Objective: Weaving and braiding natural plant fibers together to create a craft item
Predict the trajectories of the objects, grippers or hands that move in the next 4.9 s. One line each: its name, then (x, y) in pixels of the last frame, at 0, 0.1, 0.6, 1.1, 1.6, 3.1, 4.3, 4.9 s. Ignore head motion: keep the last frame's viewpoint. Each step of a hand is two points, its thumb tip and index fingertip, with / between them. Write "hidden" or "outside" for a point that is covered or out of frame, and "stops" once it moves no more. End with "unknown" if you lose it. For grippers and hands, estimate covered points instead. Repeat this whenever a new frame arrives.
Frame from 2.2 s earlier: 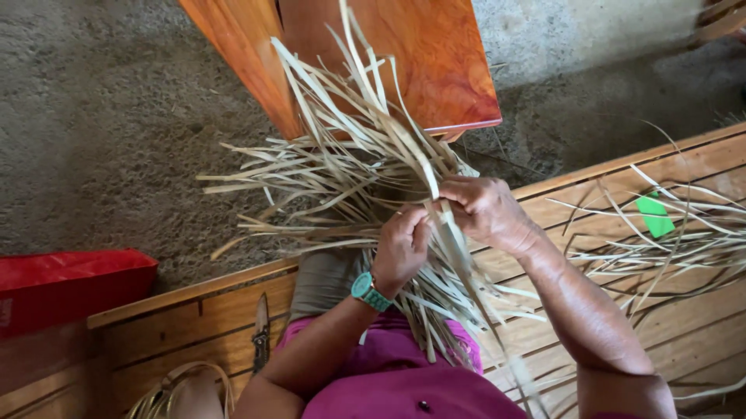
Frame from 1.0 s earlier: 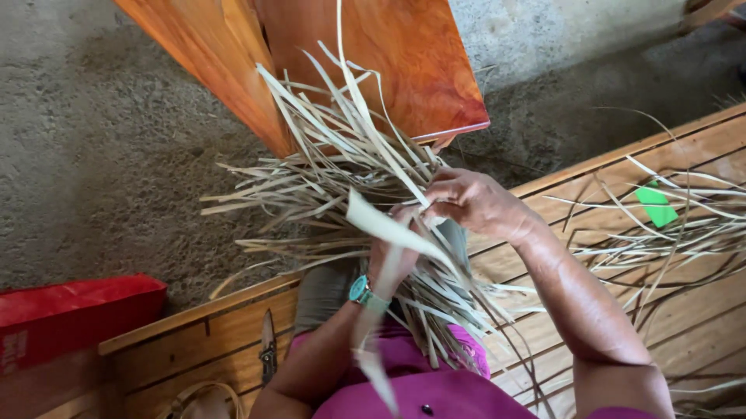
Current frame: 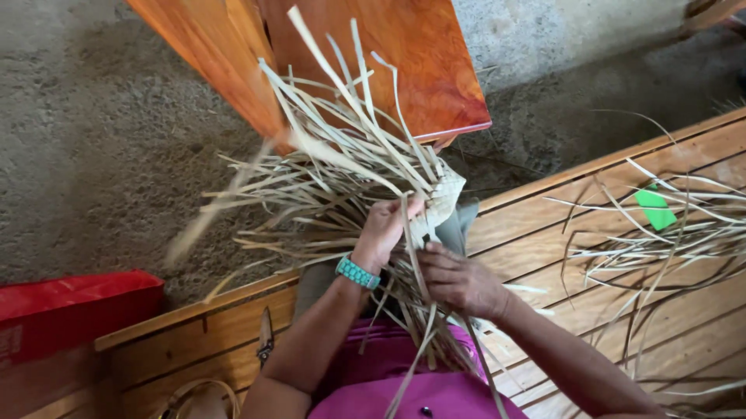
partly woven palm-strip piece with long loose ends: (402, 186) (402, 185) (404, 191) (401, 188) (408, 185) (395, 201) (401, 205) (398, 199)
left hand: (427, 198)/(426, 216) (427, 198)/(425, 214) (436, 214)/(426, 234) (438, 216)/(432, 214) (443, 217)/(412, 196) (421, 238)/(425, 230) (431, 235)/(436, 231) (432, 233)/(431, 229)
right hand: (423, 297)/(424, 293) (429, 302)/(426, 299) (504, 212)/(487, 201) (429, 219)/(433, 216) (520, 180)/(532, 165) (427, 233)/(419, 221) (443, 263)/(434, 240) (434, 214)/(432, 204)

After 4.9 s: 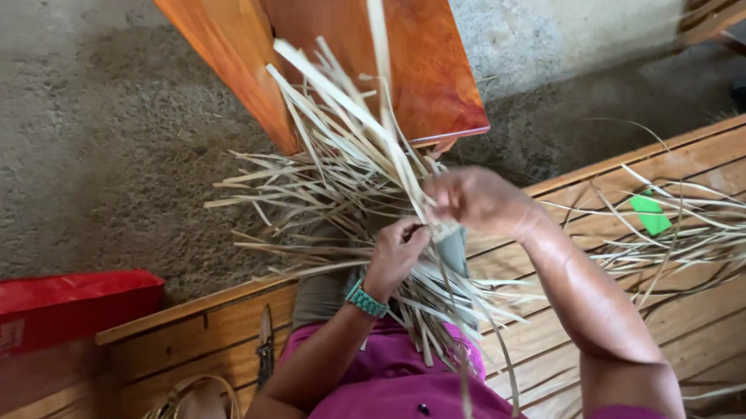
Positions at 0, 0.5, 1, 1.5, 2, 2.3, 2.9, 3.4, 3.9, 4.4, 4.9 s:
left hand: (431, 229)/(430, 226) (424, 220)/(429, 220) (431, 225)/(429, 223) (426, 216)/(422, 219) (430, 211)/(432, 216) (427, 211)/(429, 210) (445, 218)/(435, 218) (440, 217)/(428, 216) (433, 209)/(432, 220) (427, 229)/(423, 225) (425, 231)/(426, 229)
right hand: (433, 209)/(431, 199) (434, 228)/(434, 230) (422, 207)/(423, 207) (428, 210)/(415, 203) (421, 200)/(421, 202) (431, 230)/(431, 233) (516, 276)/(499, 286) (447, 216)/(446, 206) (414, 261)/(407, 252) (445, 256)/(445, 249) (412, 230)/(410, 219)

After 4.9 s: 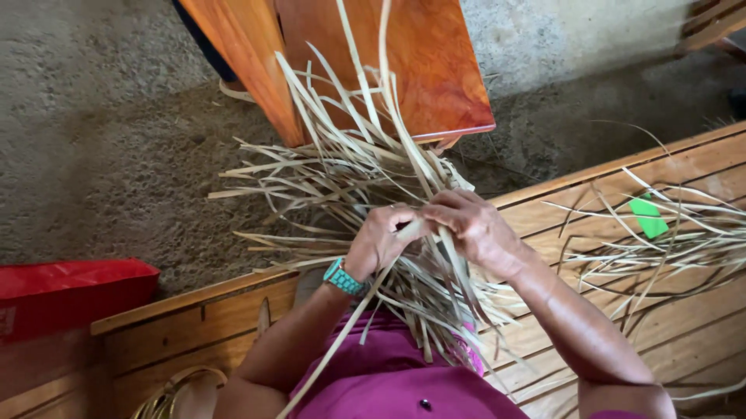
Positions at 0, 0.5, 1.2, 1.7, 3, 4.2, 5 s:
partly woven palm-strip piece with long loose ends: (406, 186) (398, 195) (400, 198) (408, 202) stops
left hand: (431, 228)/(431, 226) (249, 211)/(253, 210) (428, 233)/(423, 222) (437, 239)/(441, 231) (436, 232)/(438, 233) (433, 232)/(438, 240) (439, 229)/(439, 232)
right hand: (419, 227)/(417, 216) (426, 211)/(419, 208) (430, 216)/(424, 210) (450, 264)/(442, 258) (436, 228)/(438, 227) (436, 211)/(430, 210) (437, 215)/(433, 220)

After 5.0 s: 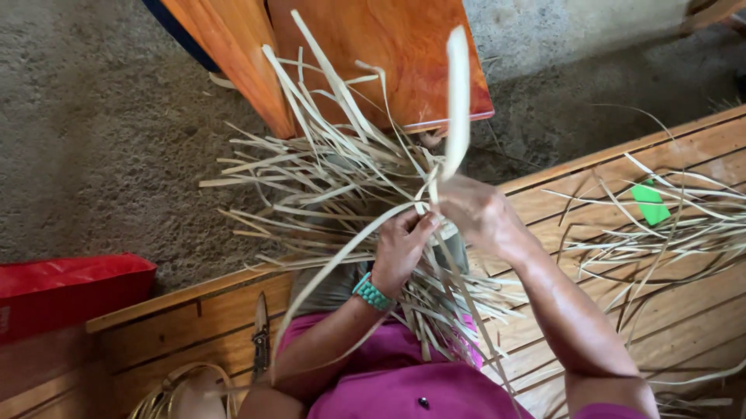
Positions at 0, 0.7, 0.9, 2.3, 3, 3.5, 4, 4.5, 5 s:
partly woven palm-strip piece with long loose ends: (402, 189) (407, 188) (408, 186) (415, 196) (435, 197) (408, 198) (395, 209) (396, 202) (398, 202)
left hand: (436, 220)/(436, 223) (447, 215)/(440, 217) (444, 219)/(434, 214) (437, 227)/(426, 242) (442, 264)/(439, 260) (409, 241)/(402, 234) (402, 242)/(400, 237) (409, 242)/(408, 239) (404, 239)/(402, 239)
right hand: (433, 207)/(429, 212) (446, 224)/(437, 214) (445, 220)/(442, 214) (473, 193)/(475, 176) (475, 235)/(495, 203) (439, 217)/(452, 191) (437, 235)/(446, 210) (418, 245)/(411, 229) (415, 250)/(410, 241)

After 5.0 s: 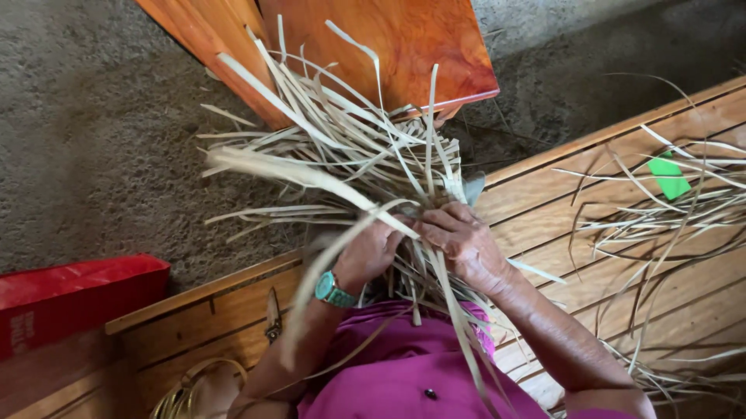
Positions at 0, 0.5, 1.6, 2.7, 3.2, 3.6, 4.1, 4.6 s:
left hand: (408, 229)/(407, 229) (421, 230)/(419, 223) (427, 228)/(421, 228) (428, 223)/(424, 235) (431, 221)/(425, 226) (431, 217)/(429, 219) (441, 220)/(436, 219) (441, 229)/(425, 232)
right hand: (419, 242)/(414, 231) (428, 236)/(428, 230) (426, 228)/(420, 219) (445, 240)/(432, 227) (434, 207)/(428, 202) (440, 235)/(436, 229) (446, 224)/(437, 207) (447, 222)/(452, 220)

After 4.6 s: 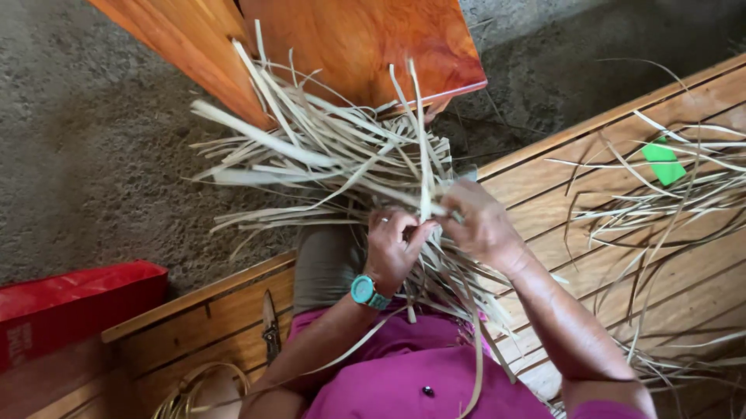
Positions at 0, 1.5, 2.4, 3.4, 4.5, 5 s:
partly woven palm-strip piece with long loose ends: (399, 189) (394, 193) (393, 198) (382, 190) (389, 191) (391, 190)
left hand: (434, 225)/(417, 229) (407, 225)/(399, 220) (408, 228)/(411, 234) (404, 224)/(408, 224) (414, 223)/(418, 220) (417, 226)/(418, 222)
right hand: (440, 217)/(444, 215) (431, 213)/(423, 202) (439, 236)/(425, 210) (405, 223)/(415, 231) (418, 239)/(411, 222) (425, 212)/(420, 208)

